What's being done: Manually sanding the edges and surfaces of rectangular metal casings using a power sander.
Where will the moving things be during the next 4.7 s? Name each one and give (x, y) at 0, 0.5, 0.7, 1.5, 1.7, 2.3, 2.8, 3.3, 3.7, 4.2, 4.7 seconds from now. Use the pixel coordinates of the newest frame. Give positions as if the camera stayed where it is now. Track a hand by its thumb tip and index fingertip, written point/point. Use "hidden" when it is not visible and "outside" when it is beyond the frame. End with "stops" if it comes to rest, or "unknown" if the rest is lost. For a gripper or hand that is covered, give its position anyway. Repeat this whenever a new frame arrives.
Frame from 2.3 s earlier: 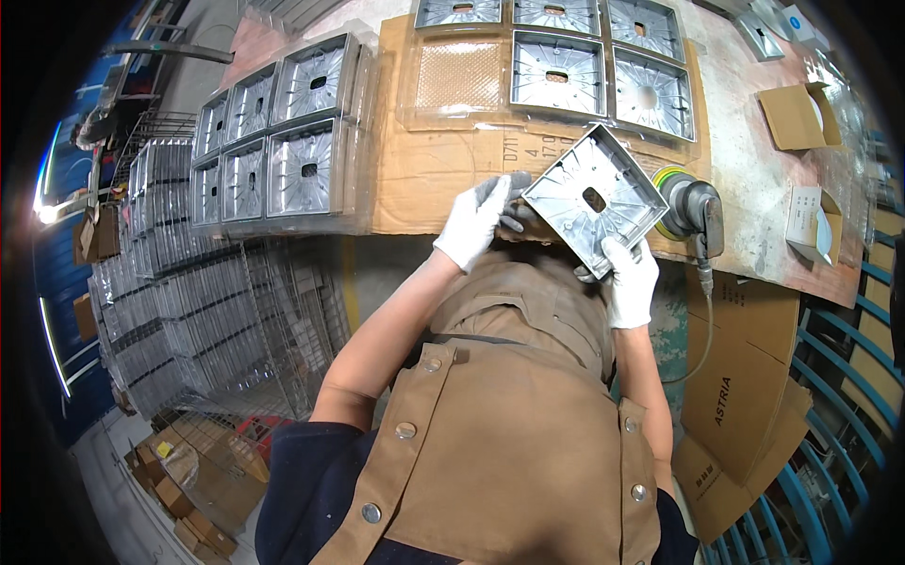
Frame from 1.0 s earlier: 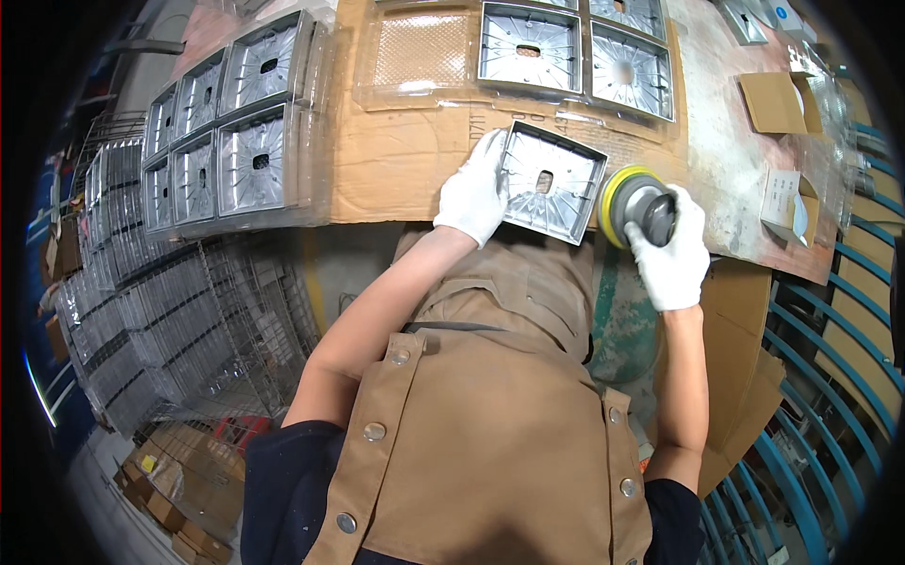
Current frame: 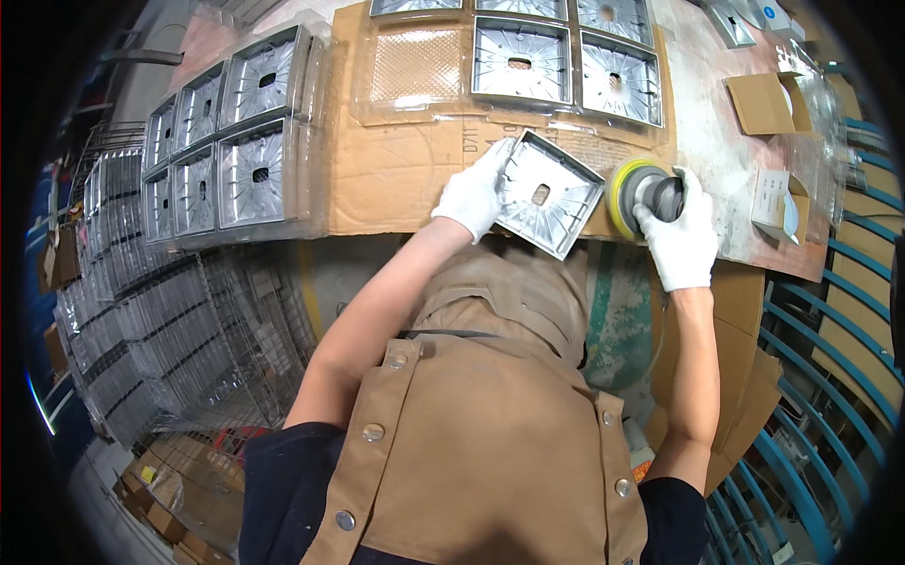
square metal casing: (543, 194) (545, 215) (544, 203) (534, 176) (528, 180) (543, 182) (544, 184) (552, 183) stops
power sander with yellow pad: (646, 199) (553, 158) (582, 182) (653, 260) (648, 245) (565, 255) (651, 199) (655, 234) (599, 254) (644, 200) hidden
left hand: (500, 190)/(507, 146) (507, 187)/(519, 150) (502, 189)/(516, 152) (574, 194)/(583, 173) (537, 224)/(546, 214) (520, 239)/(508, 216) (510, 241)/(503, 210) (521, 225)/(525, 216) (542, 227)/(532, 223) (526, 226)/(522, 211) (521, 180)/(514, 139)
right hand: (646, 205)/(682, 166) (556, 167)/(575, 118) (586, 191)/(604, 142) (646, 265)/(685, 235) (641, 250)/(679, 216) (578, 293)/(561, 243) (650, 204)/(674, 162) (647, 243)/(681, 205) (600, 284)/(601, 234) (642, 207)/(660, 164) unknown

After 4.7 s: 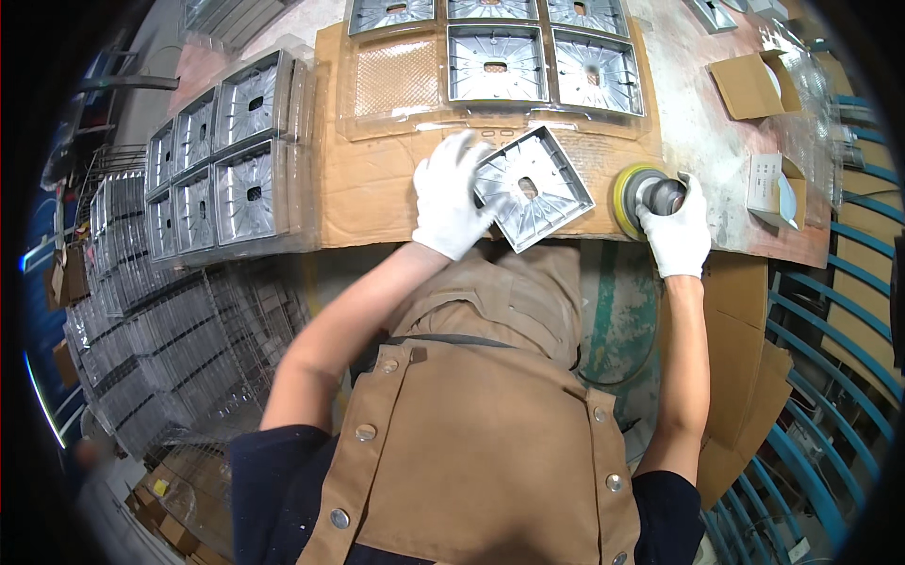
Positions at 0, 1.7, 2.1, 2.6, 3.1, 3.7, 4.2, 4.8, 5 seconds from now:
square metal casing: (532, 188) (532, 189) (542, 194) (537, 197) (529, 213) (543, 203) (550, 193) (542, 191) (541, 194)
left hand: (497, 186)/(485, 145) (480, 167)/(499, 138) (501, 209)/(523, 194) (521, 221)/(521, 198) (535, 231)/(530, 201) (517, 232)/(510, 197) (521, 228)/(506, 188) (517, 222)/(499, 186) (510, 223)/(496, 184)

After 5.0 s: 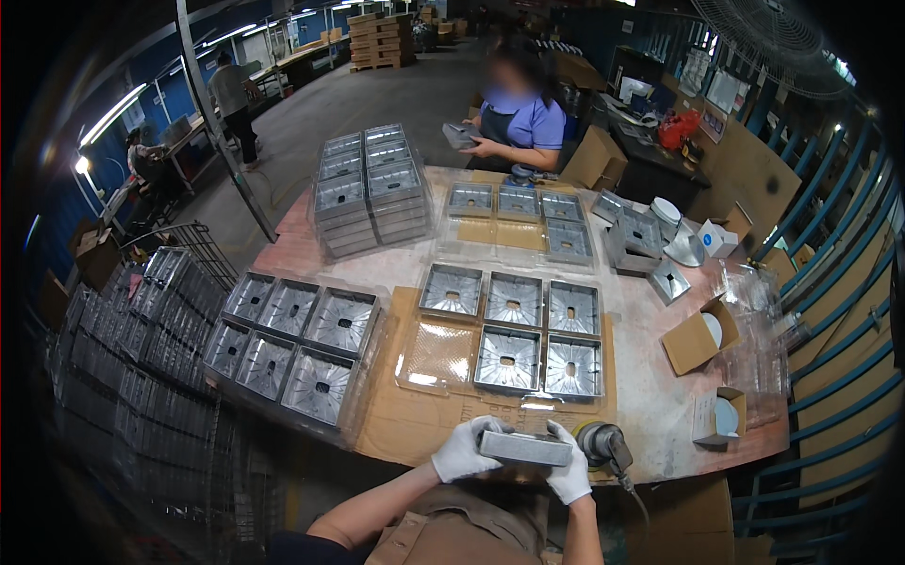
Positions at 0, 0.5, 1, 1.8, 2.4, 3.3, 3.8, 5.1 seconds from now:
square metal casing: (525, 449) (523, 450) (520, 448) (507, 432) (493, 437) (511, 445) (518, 442) (522, 435)
left hand: (502, 464)/(498, 439) (504, 465)/(498, 438) (501, 463)/(497, 435) (482, 439)/(492, 401) (470, 412)/(485, 388) (471, 425)/(489, 434) (467, 416)/(492, 434) (472, 417)/(484, 421)
right hand: (542, 458)/(552, 423) (544, 461)/(545, 432) (541, 463)/(541, 438) (530, 469)/(540, 449) (498, 481)/(515, 459) (563, 432)/(558, 436) (567, 432)/(559, 431) (574, 438)/(557, 436)

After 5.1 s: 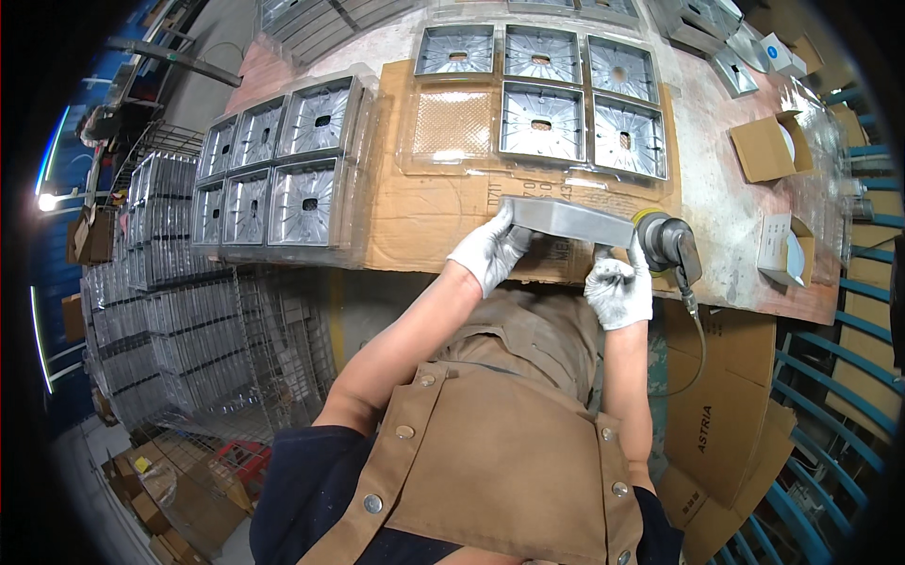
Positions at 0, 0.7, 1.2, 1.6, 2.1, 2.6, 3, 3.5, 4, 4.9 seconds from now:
square metal casing: (568, 223) (560, 222) (456, 115) (445, 107) (451, 108) (446, 110) (441, 103) (449, 44) (468, 39) (592, 35)
clear plastic six-slot tray: (540, 85) (540, 85) (540, 85) (540, 85) (544, 77) (540, 91) (543, 106) (523, 96) (529, 93) (553, 84)
square metal casing: (457, 51) (457, 51) (457, 51) (457, 51) (457, 51) (464, 45) (480, 46) (526, 27) (546, 27) (640, 92)
square metal casing: (542, 55) (542, 55) (542, 55) (542, 55) (542, 55) (547, 59) (559, 76) (561, 86) (571, 87) (576, 115)
square metal casing: (622, 71) (622, 71) (622, 71) (622, 71) (622, 71) (625, 81) (642, 115) (596, 164) (597, 166) (498, 152)
square metal casing: (542, 121) (542, 121) (542, 121) (542, 121) (536, 114) (533, 126) (523, 138) (479, 105) (484, 98) (528, 51)
square metal casing: (629, 138) (629, 138) (629, 138) (629, 138) (629, 138) (618, 150) (611, 182) (507, 186) (507, 177) (454, 84)
left hand: (502, 200)/(519, 206) (532, 200)/(532, 189) (487, 156)/(509, 134) (459, 136)/(468, 133) (475, 150)/(470, 135) (494, 139)/(475, 134) (486, 135)/(469, 128) (456, 81)/(455, 72) (531, 216)/(518, 190) (462, 150)/(417, 115)
right hand: (635, 232)/(613, 227) (598, 243)/(583, 232) (579, 239)/(558, 240) (570, 192)/(578, 177) (538, 124)/(538, 84) (652, 157)/(663, 162) (647, 198)/(660, 206) (512, 245)/(522, 248) (638, 180)/(649, 188) (595, 153)/(610, 161)

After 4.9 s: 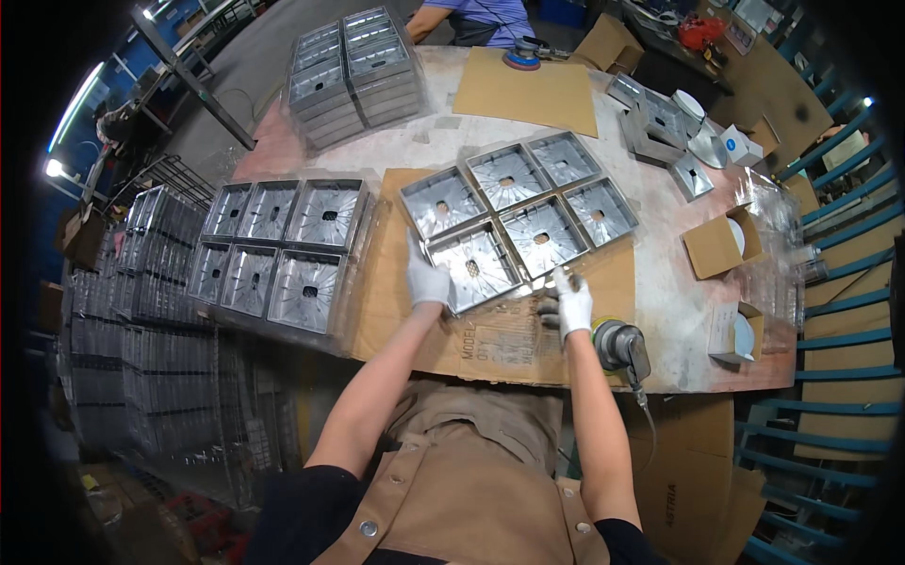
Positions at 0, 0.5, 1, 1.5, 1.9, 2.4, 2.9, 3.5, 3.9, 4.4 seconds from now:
square metal casing: (563, 160) (587, 152) stops
clear plastic six-slot tray: (526, 208) (524, 165) stops
square metal casing: (543, 236) (524, 193) stops
square metal casing: (474, 267) (452, 185) (452, 179) (450, 176) (467, 205) (539, 324) (540, 342) (540, 332) (530, 336) (540, 336)
square metal casing: (508, 177) (526, 139) stops
square metal casing: (443, 203) (461, 131) stops
left hand: (442, 263)/(407, 226) (428, 164)/(422, 137) (473, 201)/(457, 203) (484, 175)/(477, 185) (438, 212)/(442, 210) (505, 359)/(486, 318) (518, 364)/(506, 332) stops
right hand: (557, 269)/(571, 274) (548, 235)/(577, 247) (532, 320)/(536, 311) (524, 358)/(529, 348) (524, 328)/(534, 313) (535, 342)/(559, 312) (542, 352)/(563, 321) (550, 349)/(573, 312) stops

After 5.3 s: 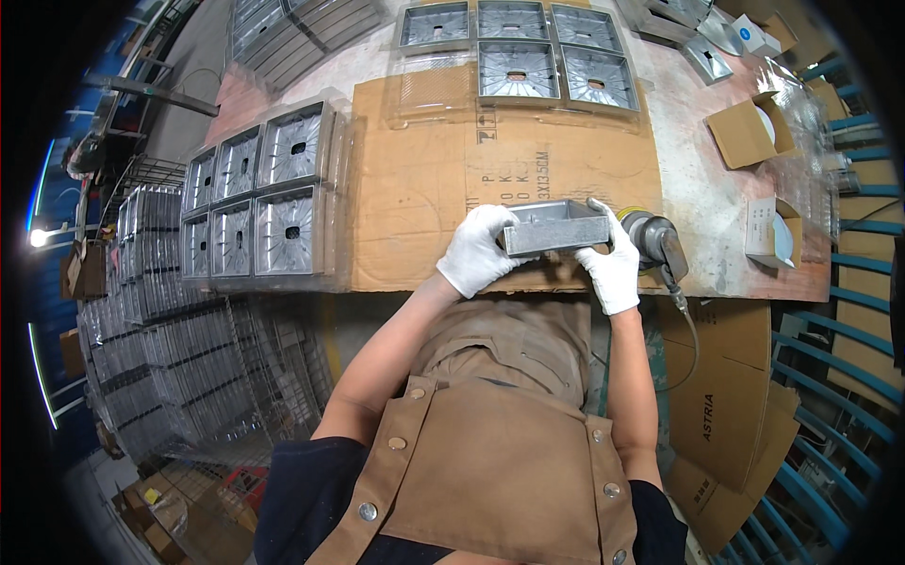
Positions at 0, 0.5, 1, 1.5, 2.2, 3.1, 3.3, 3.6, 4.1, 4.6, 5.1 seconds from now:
power sander with yellow pad: (653, 239) (653, 239) (638, 241) (638, 254) (620, 233) (575, 197) (593, 241) (613, 302) (587, 206) (546, 185) (651, 229)
square metal casing: (554, 229) (541, 197) (534, 218) (552, 220) stops
left hand: (528, 252)/(516, 228) (523, 264)/(521, 260) (531, 302)/(527, 263) (523, 195)/(527, 181) (529, 196)/(531, 186) (529, 199)/(531, 189) (530, 196)/(533, 187) (532, 198)/(535, 187) (556, 274)/(572, 261) (556, 273)/(563, 266) (521, 255)/(529, 252)
right hand: (576, 246)/(590, 201) (582, 233)/(600, 196) (639, 265)/(657, 213) (639, 255)/(671, 220) (625, 241)/(633, 205) (581, 198)/(592, 158) (601, 250)/(611, 212) (618, 312)/(637, 265) (594, 206)/(617, 160) (556, 185)/(564, 149) (648, 222)/(681, 185)

